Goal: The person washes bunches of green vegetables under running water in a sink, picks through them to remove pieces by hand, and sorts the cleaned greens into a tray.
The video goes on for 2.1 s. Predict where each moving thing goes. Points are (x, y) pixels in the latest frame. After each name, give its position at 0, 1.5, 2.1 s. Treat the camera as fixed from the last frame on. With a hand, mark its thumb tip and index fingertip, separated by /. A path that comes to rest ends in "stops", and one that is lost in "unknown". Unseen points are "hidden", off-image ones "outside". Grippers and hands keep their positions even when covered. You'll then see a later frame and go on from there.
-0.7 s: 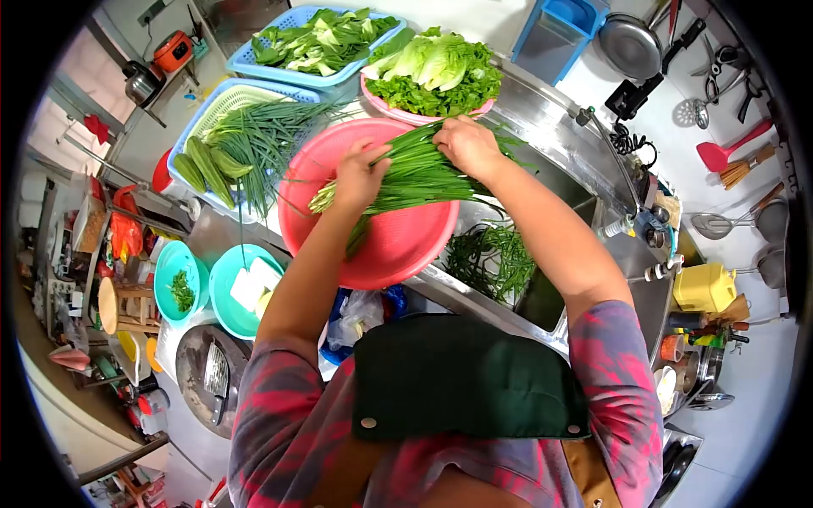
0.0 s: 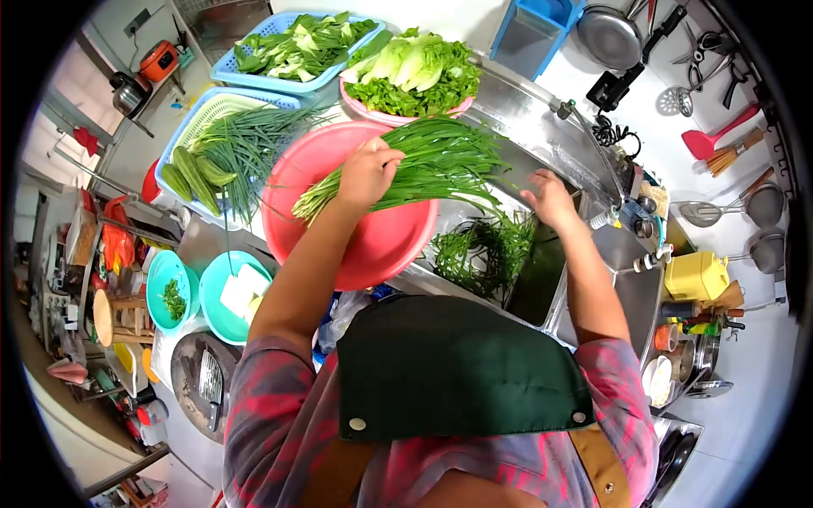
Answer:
left hand: (396, 159)/(397, 158) (410, 156)/(411, 151) (405, 181)/(407, 177)
right hand: (522, 189)/(527, 175) (466, 164)/(467, 161) (425, 180)/(426, 178)

